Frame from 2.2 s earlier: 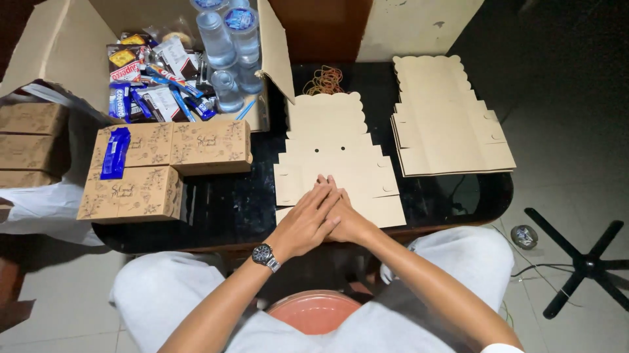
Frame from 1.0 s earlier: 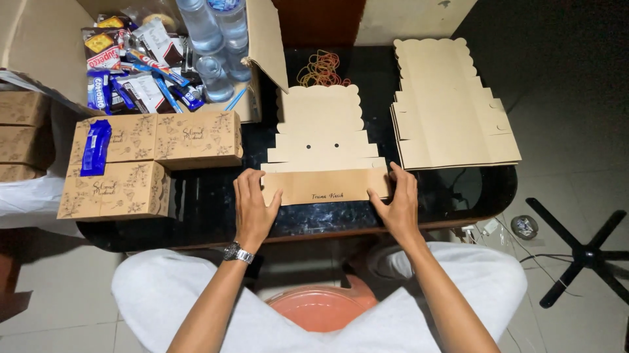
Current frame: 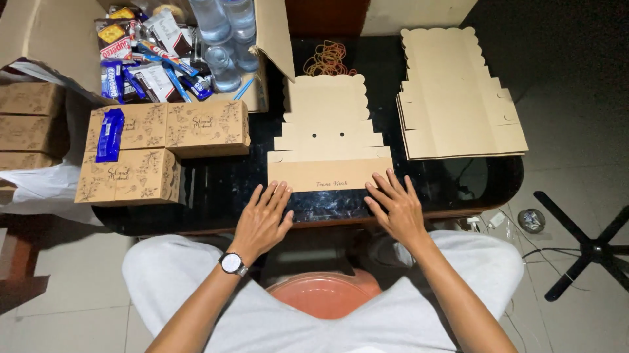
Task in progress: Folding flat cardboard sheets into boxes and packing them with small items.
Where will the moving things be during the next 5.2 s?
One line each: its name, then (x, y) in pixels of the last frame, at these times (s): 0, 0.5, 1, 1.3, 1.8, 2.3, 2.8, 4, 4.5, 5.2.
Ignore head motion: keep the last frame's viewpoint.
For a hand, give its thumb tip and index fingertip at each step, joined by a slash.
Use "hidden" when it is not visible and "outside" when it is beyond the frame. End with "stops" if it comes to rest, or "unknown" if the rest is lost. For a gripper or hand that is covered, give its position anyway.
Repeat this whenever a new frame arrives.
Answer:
flat brown cardboard box blank with scalloped lid: (328, 145) (328, 145) (330, 188) (329, 184) (327, 165) (325, 168) (325, 167) (324, 167) (324, 167) (321, 159)
left hand: (292, 213)/(290, 189) (317, 201)/(314, 173) (294, 249)/(307, 215) (281, 230)/(291, 208) (288, 182)/(267, 153) (346, 221)/(346, 198) (321, 224)/(317, 202) (281, 228)/(280, 204) (281, 228)/(280, 204) (305, 178)/(298, 160)
right hand: (365, 200)/(365, 185) (368, 185)/(376, 168) (373, 243)/(357, 216) (394, 215)/(383, 209) (373, 183)/(394, 155) (346, 210)/(340, 187) (344, 211)/(343, 188) (317, 216)/(314, 199) (360, 210)/(357, 198) (361, 170)/(347, 150)

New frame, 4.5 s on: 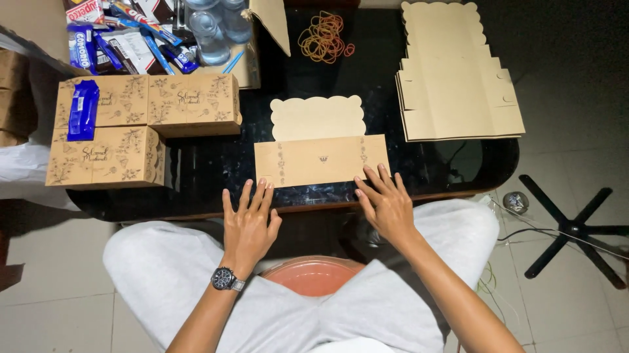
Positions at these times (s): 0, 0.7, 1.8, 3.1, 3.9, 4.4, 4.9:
left hand: (274, 212)/(273, 187) (298, 160)/(291, 140) (300, 159)/(304, 113) (302, 153)/(300, 118) (340, 131)/(329, 109) (299, 132)/(284, 110) (307, 138)/(290, 110)
right hand: (357, 192)/(354, 180) (356, 151)/(341, 131) (359, 160)/(334, 104) (353, 170)/(352, 113) (355, 167)/(351, 112) (343, 136)/(345, 109) (321, 112)/(322, 108)

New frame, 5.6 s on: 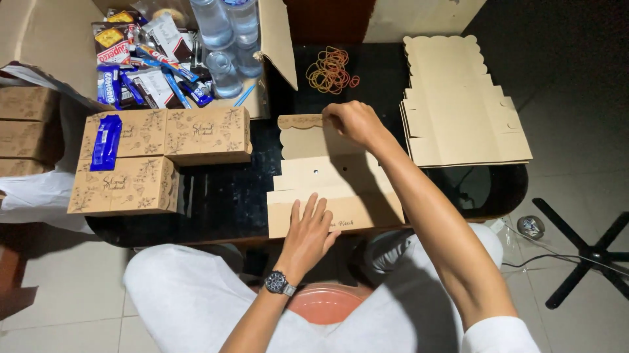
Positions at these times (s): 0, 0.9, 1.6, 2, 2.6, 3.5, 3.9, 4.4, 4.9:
flat brown cardboard box blank with scalloped lid: (332, 179) (331, 192) (332, 191) (331, 191) (329, 190) (324, 190) (326, 187) (330, 183) (329, 176)
left hand: (338, 232)/(327, 218) (331, 209)/(328, 205) (320, 184)/(313, 159) (322, 183)/(311, 157) (380, 175)/(365, 153) (306, 178)/(295, 155) (337, 207)/(327, 199) (332, 235)/(340, 224) (341, 234)/(334, 209)
right hand: (336, 124)/(329, 121) (330, 195)/(324, 185) (297, 184)/(310, 156) (340, 180)/(357, 152) (356, 185)/(363, 154) (319, 206)/(327, 165) (335, 175)/(321, 160) (344, 142)/(327, 131) (354, 184)/(332, 161)

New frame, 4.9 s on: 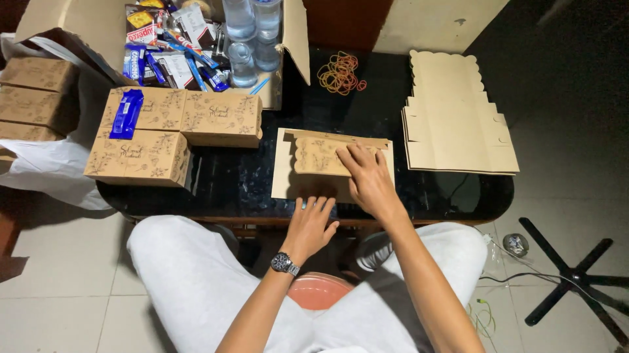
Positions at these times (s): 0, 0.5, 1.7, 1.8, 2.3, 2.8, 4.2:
left hand: (338, 223)/(333, 200) (344, 217)/(334, 226) (328, 171)/(315, 146) (327, 171)/(315, 146) (367, 159)/(360, 141) (288, 189)/(290, 169) (350, 222)/(348, 200)
right hand: (355, 176)/(337, 152) (332, 208)/(328, 174) (353, 156)/(369, 136) (365, 157)/(383, 137) (368, 160)/(384, 137) (341, 198)/(350, 157) (377, 226)/(389, 203)

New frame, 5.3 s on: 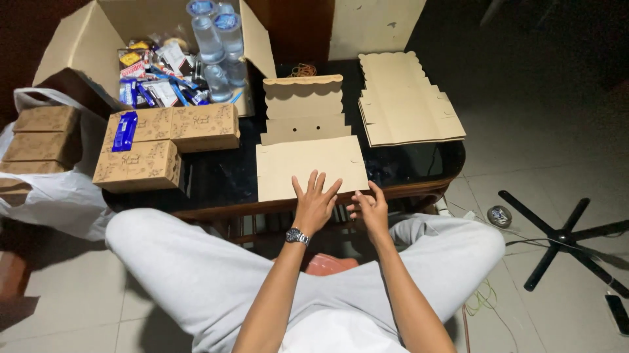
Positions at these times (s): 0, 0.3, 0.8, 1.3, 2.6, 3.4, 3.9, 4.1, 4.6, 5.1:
right hand: (357, 192)/(369, 182) (364, 189)/(370, 184) (339, 203)/(342, 185) (340, 203)/(341, 185) (337, 201)/(344, 192) (334, 198)/(342, 187) (333, 186)/(339, 178) (333, 185)/(339, 178) (328, 175)/(336, 170) (334, 194)/(341, 187)

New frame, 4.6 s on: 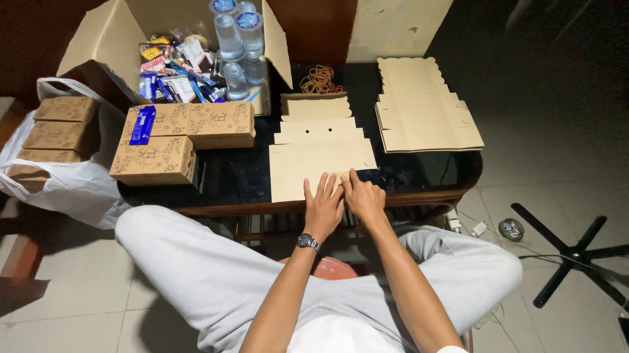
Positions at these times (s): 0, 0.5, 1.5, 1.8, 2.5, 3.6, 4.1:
left hand: (345, 200)/(344, 187) (344, 199)/(344, 184) (286, 203)/(266, 188) (299, 201)/(282, 189) (314, 205)/(306, 190) (314, 206)/(309, 187) (312, 215)/(310, 197)
right hand: (341, 178)/(350, 173) (347, 198)/(354, 191) (307, 190)/(314, 172) (306, 190)/(313, 173) (317, 183)/(320, 163) (316, 188)/(317, 172) (314, 187)/(317, 171)

